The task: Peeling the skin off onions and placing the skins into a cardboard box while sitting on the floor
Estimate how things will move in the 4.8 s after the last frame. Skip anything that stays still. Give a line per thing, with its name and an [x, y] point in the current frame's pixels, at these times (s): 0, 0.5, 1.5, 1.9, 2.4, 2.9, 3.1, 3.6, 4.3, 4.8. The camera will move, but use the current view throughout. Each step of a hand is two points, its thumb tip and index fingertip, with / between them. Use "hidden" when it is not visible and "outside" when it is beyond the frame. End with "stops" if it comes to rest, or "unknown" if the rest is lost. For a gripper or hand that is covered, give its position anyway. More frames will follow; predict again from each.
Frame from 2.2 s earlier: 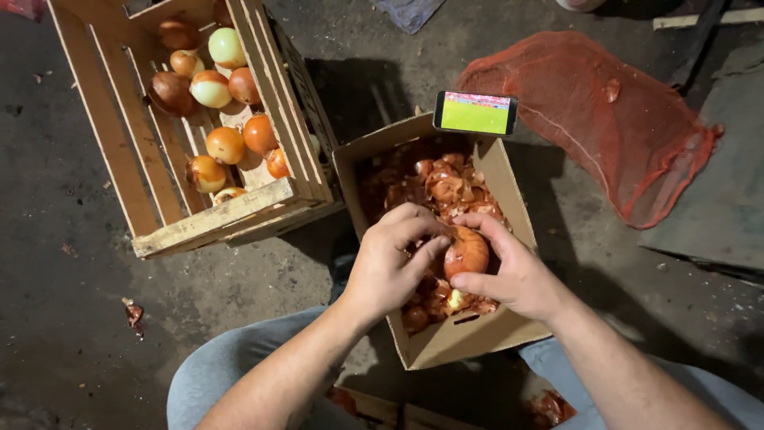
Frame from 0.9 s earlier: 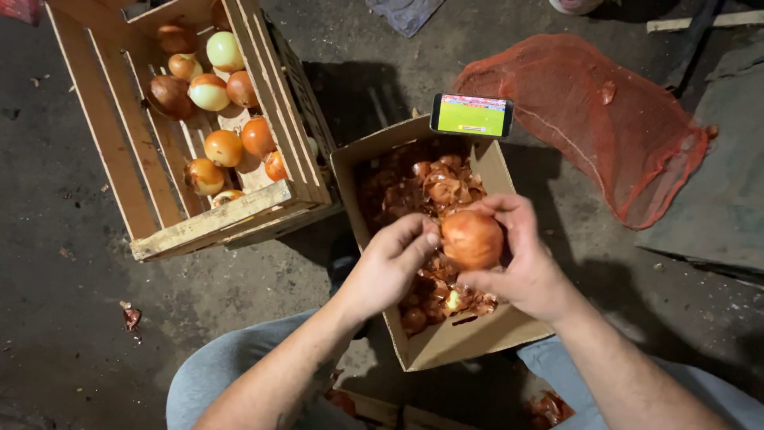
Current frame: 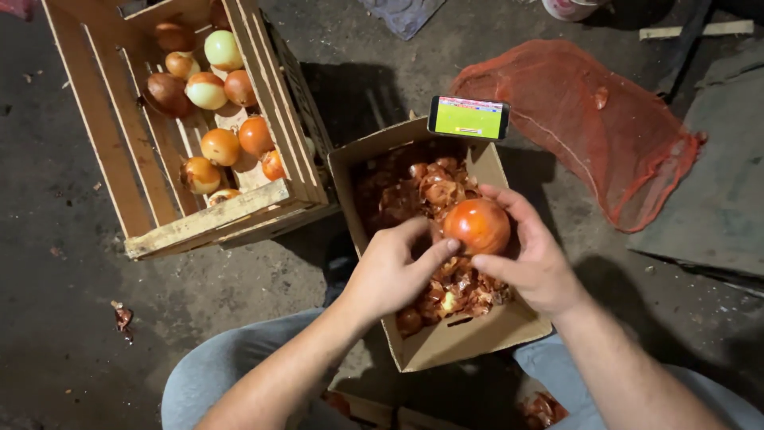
large orange-brown onion: [477, 228] [466, 236] [456, 241] [476, 232] [500, 221] [461, 238] stops
left hand: [447, 247]/[438, 249] [431, 245]/[429, 245] [437, 240]/[434, 232] [434, 241]/[434, 236] [407, 256]/[418, 233] [442, 248]/[434, 235] [417, 232]/[412, 218] [404, 230]/[410, 205] [431, 251]/[435, 224] [432, 243]/[432, 232]
right hand: [462, 273]/[479, 188] [456, 283]/[471, 209] [469, 244]/[464, 215] [513, 215]/[471, 221] [540, 211]/[497, 205] [468, 265]/[468, 210] [478, 268]/[471, 213] [494, 266]/[469, 212] [467, 275]/[466, 216] [466, 274]/[465, 215]

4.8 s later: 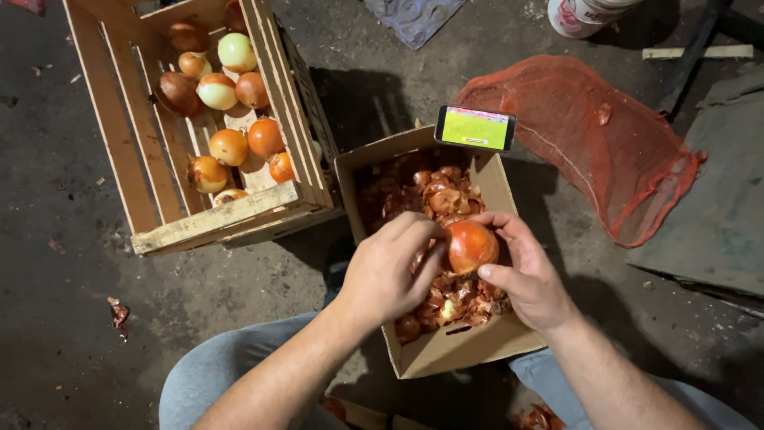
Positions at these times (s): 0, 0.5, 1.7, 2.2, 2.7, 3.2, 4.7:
large orange-brown onion: [470, 247] [469, 249] [477, 252] [470, 251] [465, 257] [463, 266] [470, 260]
left hand: [441, 247]/[441, 236] [438, 243]/[437, 238] [454, 272]/[463, 260] [451, 268]/[448, 246] [440, 264]/[431, 253] [393, 233]/[385, 226] [450, 268]/[448, 245]
right hand: [472, 279]/[473, 220] [467, 283]/[471, 223] [466, 299]/[467, 224] [461, 291]/[473, 220] [456, 295]/[466, 226] [471, 305]/[468, 238] [468, 283]/[472, 224]

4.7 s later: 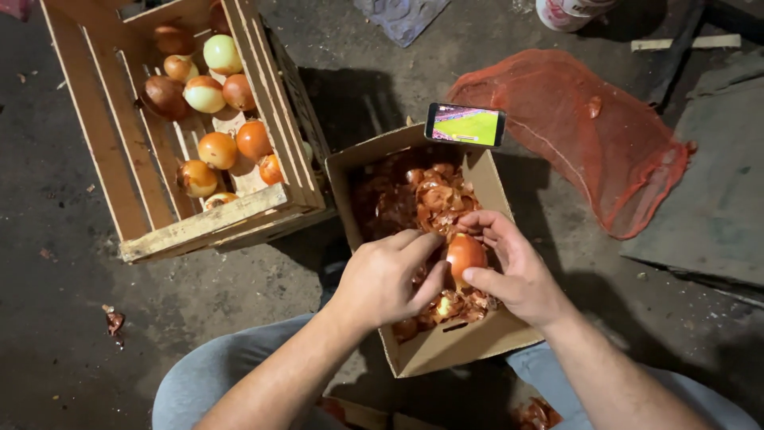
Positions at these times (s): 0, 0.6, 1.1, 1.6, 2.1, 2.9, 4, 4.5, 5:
large orange-brown onion: [462, 259] [461, 257] [454, 261] [480, 258] [466, 258] [460, 261] [475, 241] [463, 247] [473, 251]
left hand: [442, 267]/[439, 245] [439, 260]/[440, 244] [427, 252]/[417, 242] [400, 250]/[399, 243] [444, 274]/[448, 237] [429, 262]/[438, 238] [419, 246]/[441, 208] [451, 267]/[463, 254] [444, 274]/[450, 266]
right hand: [461, 282]/[463, 222] [457, 279]/[461, 226] [454, 282]/[461, 230] [516, 259]/[478, 223] [454, 290]/[458, 234] [453, 285]/[458, 237] [496, 246]/[479, 198] [475, 244]/[462, 220] [499, 232]/[484, 222]

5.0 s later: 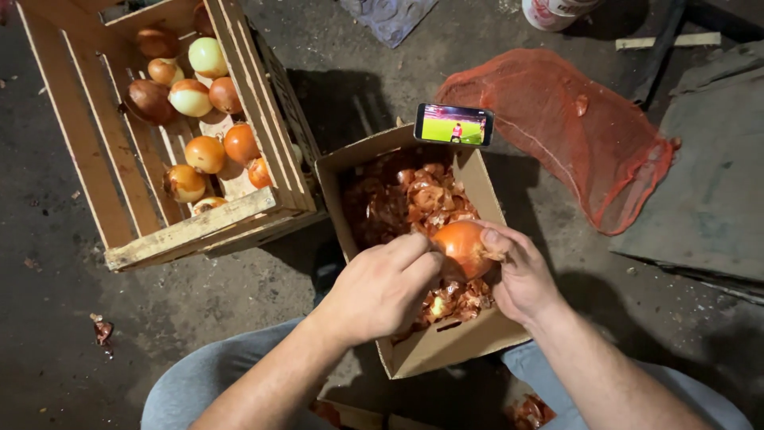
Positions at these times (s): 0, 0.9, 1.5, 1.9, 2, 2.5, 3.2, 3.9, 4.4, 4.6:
large orange-brown onion: [462, 250] [463, 233] [498, 217] [454, 234] [449, 245] [475, 251] [458, 262] [436, 265] [439, 275] [439, 287]
left hand: [432, 274]/[438, 266] [437, 268]/[426, 240] [396, 243]/[399, 245] [429, 280]/[422, 204] [428, 285]/[426, 210] [432, 295]/[432, 297] [445, 296]/[449, 225] [421, 272]/[447, 231] [415, 277]/[447, 249] [420, 288]/[449, 264]
right hand: [488, 230]/[474, 221] [490, 232]/[480, 205] [547, 202]/[486, 207] [494, 220]/[465, 199] [462, 258]/[458, 211] [490, 217]/[460, 231] [488, 221]/[446, 242] [461, 275]/[455, 259] [468, 262]/[466, 257] [475, 246]/[478, 245]

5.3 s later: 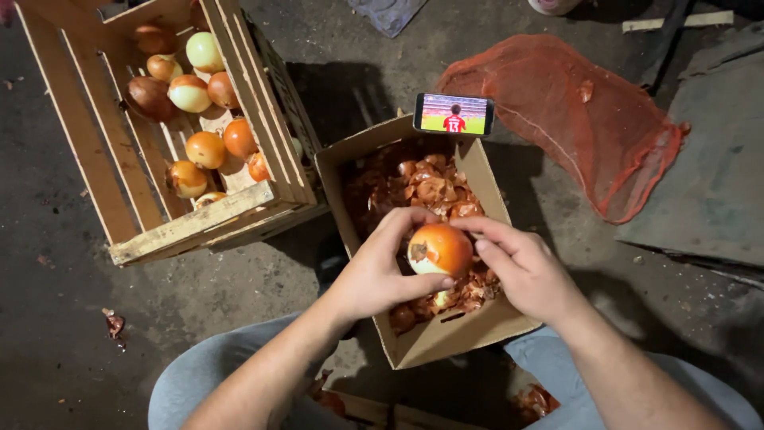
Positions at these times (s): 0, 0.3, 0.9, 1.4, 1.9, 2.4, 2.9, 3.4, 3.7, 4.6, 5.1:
large orange-brown onion: [439, 252] [446, 250] [454, 254] [454, 259] [460, 254] [452, 262] [468, 264] [474, 267] [481, 271] [483, 246] [486, 250]
left hand: [450, 290]/[438, 223] [436, 259]/[440, 229] [445, 278]/[442, 228] [435, 256]/[438, 249] [437, 263]/[438, 254] [402, 233]/[401, 229] [457, 268]/[441, 245] [399, 219]/[394, 208] [423, 272]/[446, 221] [448, 247]/[444, 237] [454, 252]/[448, 221]
right hand: [482, 247]/[453, 225] [438, 300]/[447, 209] [459, 292]/[456, 223] [446, 290]/[450, 229] [457, 286]/[448, 232] [454, 306]/[454, 219] [469, 306]/[474, 218] [499, 278]/[476, 206] [515, 283]/[486, 209] [498, 220]/[486, 210] [516, 230]/[493, 211]

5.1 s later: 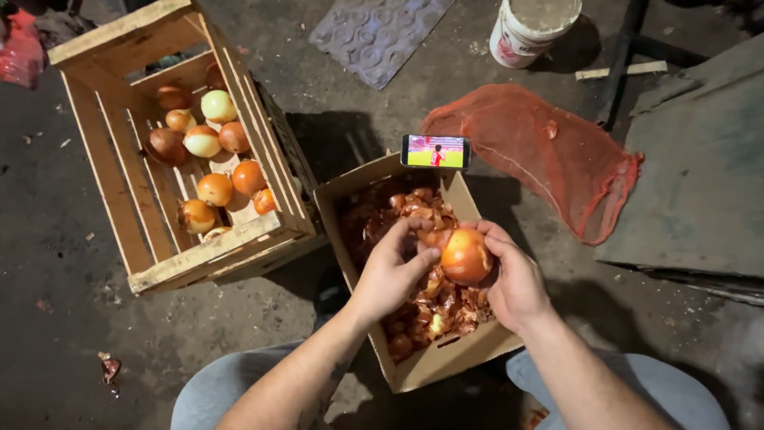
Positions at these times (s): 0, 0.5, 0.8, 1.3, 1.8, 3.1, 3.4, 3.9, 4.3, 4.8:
large orange-brown onion: [467, 256] [473, 264] [464, 268] [462, 254] [451, 249] [454, 253] [461, 249] [471, 245] [461, 252] [468, 250]
left hand: [438, 256]/[432, 230] [441, 258]/[435, 246] [423, 251]/[422, 246] [425, 260]/[437, 223] [444, 262]/[445, 249] [440, 260]/[446, 258] [442, 271]/[445, 264] [432, 287]/[423, 269] [434, 284]/[439, 276] [433, 305]/[417, 254]
right hand: [490, 236]/[471, 222] [490, 237]/[467, 234] [475, 249]/[462, 238] [488, 242]/[463, 218] [459, 245]/[456, 218] [462, 227]/[453, 222] [475, 221]/[462, 216] [500, 215]/[473, 228] [479, 220]/[456, 229] [498, 217]/[472, 232]

